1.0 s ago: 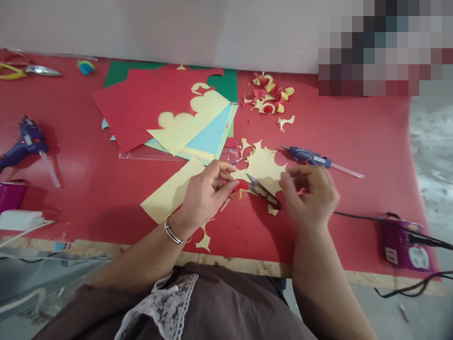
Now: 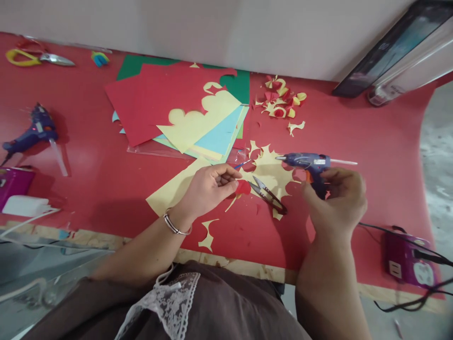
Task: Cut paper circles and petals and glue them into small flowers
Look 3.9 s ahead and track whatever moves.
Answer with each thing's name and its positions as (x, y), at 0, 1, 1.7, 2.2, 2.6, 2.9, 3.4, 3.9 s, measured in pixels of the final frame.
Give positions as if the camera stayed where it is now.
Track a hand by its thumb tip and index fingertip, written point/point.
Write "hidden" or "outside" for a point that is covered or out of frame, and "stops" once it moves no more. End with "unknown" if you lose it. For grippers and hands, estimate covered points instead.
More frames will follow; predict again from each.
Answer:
blue hot glue gun: (310, 165) (276, 176) (276, 176) (277, 176) (278, 175) (282, 173) (298, 165) (317, 163)
right hand: (303, 185)/(321, 179) (282, 192)/(285, 191) (284, 192)/(285, 194) (284, 191)/(285, 192) (284, 191)/(285, 191) (287, 188)/(288, 190) (300, 183)/(305, 181) (314, 179)/(321, 180)

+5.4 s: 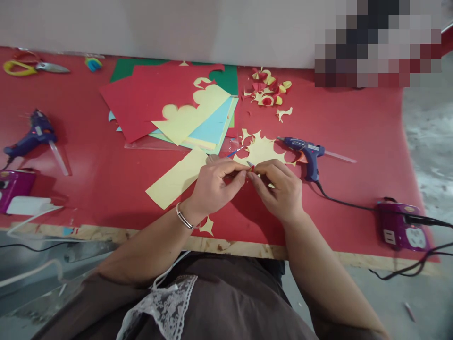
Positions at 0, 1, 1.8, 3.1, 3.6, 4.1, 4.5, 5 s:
red paper circle: (251, 173) (238, 169) hidden hidden hidden (224, 167) stops
thin yellow paper strip: (228, 188) (228, 188) (228, 188) hidden (237, 177) (225, 162) (225, 160) (221, 160)
curved yellow paper scrap: (207, 226) (207, 226) (207, 226) (207, 226) (207, 226) (207, 226) (205, 222) (258, 136)
left hand: (247, 172)/(252, 174) (238, 170)/(241, 169) (227, 157)/(230, 154) (239, 169)/(237, 175) (245, 159)/(233, 157) (225, 139)/(213, 142) (230, 142)/(217, 145) (224, 141)/(212, 139)
right hand: (251, 174)/(251, 179) (253, 177)/(251, 180) (267, 168)/(265, 170) (274, 162)/(273, 170) (250, 178)/(245, 173) (228, 195)/(230, 188) (202, 221)/(206, 215) (261, 145)/(265, 143)

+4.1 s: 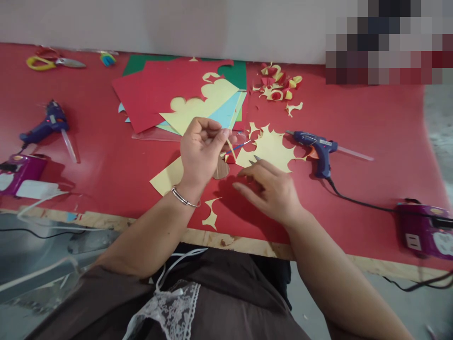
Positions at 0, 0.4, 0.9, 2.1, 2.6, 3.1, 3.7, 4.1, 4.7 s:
thin yellow paper strip: (231, 149) (233, 146) (229, 148) (247, 151) (249, 153) (255, 152) stops
curved yellow paper scrap: (211, 215) (208, 215) (267, 126) (254, 109) stops
left hand: (232, 127)/(220, 131) (238, 128)/(224, 133) (232, 128)/(219, 128) (254, 148)/(236, 146) (251, 156)/(242, 150) (255, 156)/(246, 148) (261, 161)/(245, 147) (259, 160)/(245, 145) (254, 161)/(245, 151)
right hand: (234, 186)/(236, 180) (205, 214)/(209, 208) (270, 136)/(273, 135) (254, 160)/(245, 157) (250, 157)/(250, 158) (250, 159)/(252, 156) (253, 155)/(256, 158) (254, 151)/(260, 158) (255, 149)/(257, 157)

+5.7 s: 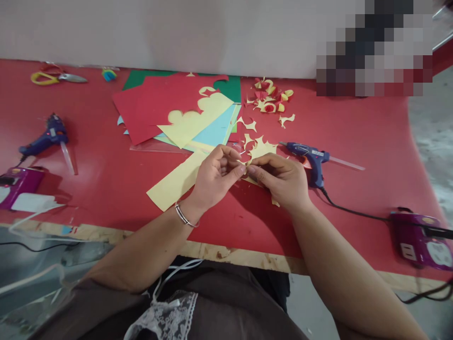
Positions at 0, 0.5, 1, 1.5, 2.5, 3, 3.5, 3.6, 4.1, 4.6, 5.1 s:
left hand: (248, 168)/(237, 161) (252, 170)/(239, 159) (253, 176)/(241, 163) (253, 176)/(241, 163) (255, 176)/(243, 168) (256, 169)/(247, 168) (258, 176)/(246, 165) (258, 177)/(245, 164) (255, 177)/(245, 161) stops

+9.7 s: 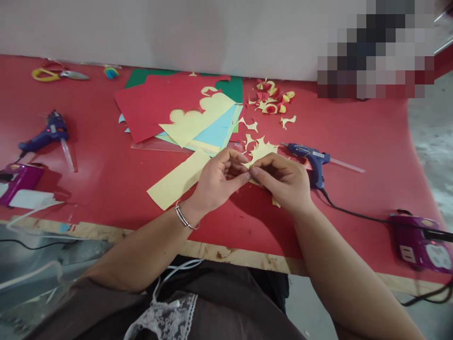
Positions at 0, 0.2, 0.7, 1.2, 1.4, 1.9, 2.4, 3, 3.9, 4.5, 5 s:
dark thread snips: (258, 179) (258, 179) (258, 179) (260, 180) (262, 180) (270, 177) (281, 187) (275, 183) stops
thin yellow paper strip: (249, 169) (250, 169) (241, 157) (236, 153) (236, 154) (230, 150) (220, 142) (212, 136) (210, 136) (232, 156) (240, 170)
thin blue stick: hidden hidden hidden hidden hidden (230, 150) (230, 150) (230, 150) (240, 147) (250, 154) (252, 154)
left hand: (254, 177)/(246, 166) (253, 175)/(248, 165) (246, 164)/(242, 159) (243, 160)/(236, 157) (241, 160)/(235, 158) (234, 155)/(228, 152) (223, 145)/(218, 143) (217, 140)/(209, 138) (215, 140)/(210, 139) (238, 159)/(233, 158) (245, 158)/(239, 173)
right hand: (251, 168)/(254, 174) (255, 165)/(257, 169) (272, 163)/(273, 168) (260, 183)/(269, 183) (261, 183)/(270, 185) (276, 177)/(278, 183) (282, 181)/(289, 192) (267, 166)/(266, 171) (265, 158)/(260, 160) (284, 175)/(280, 175) (278, 177)/(274, 177)

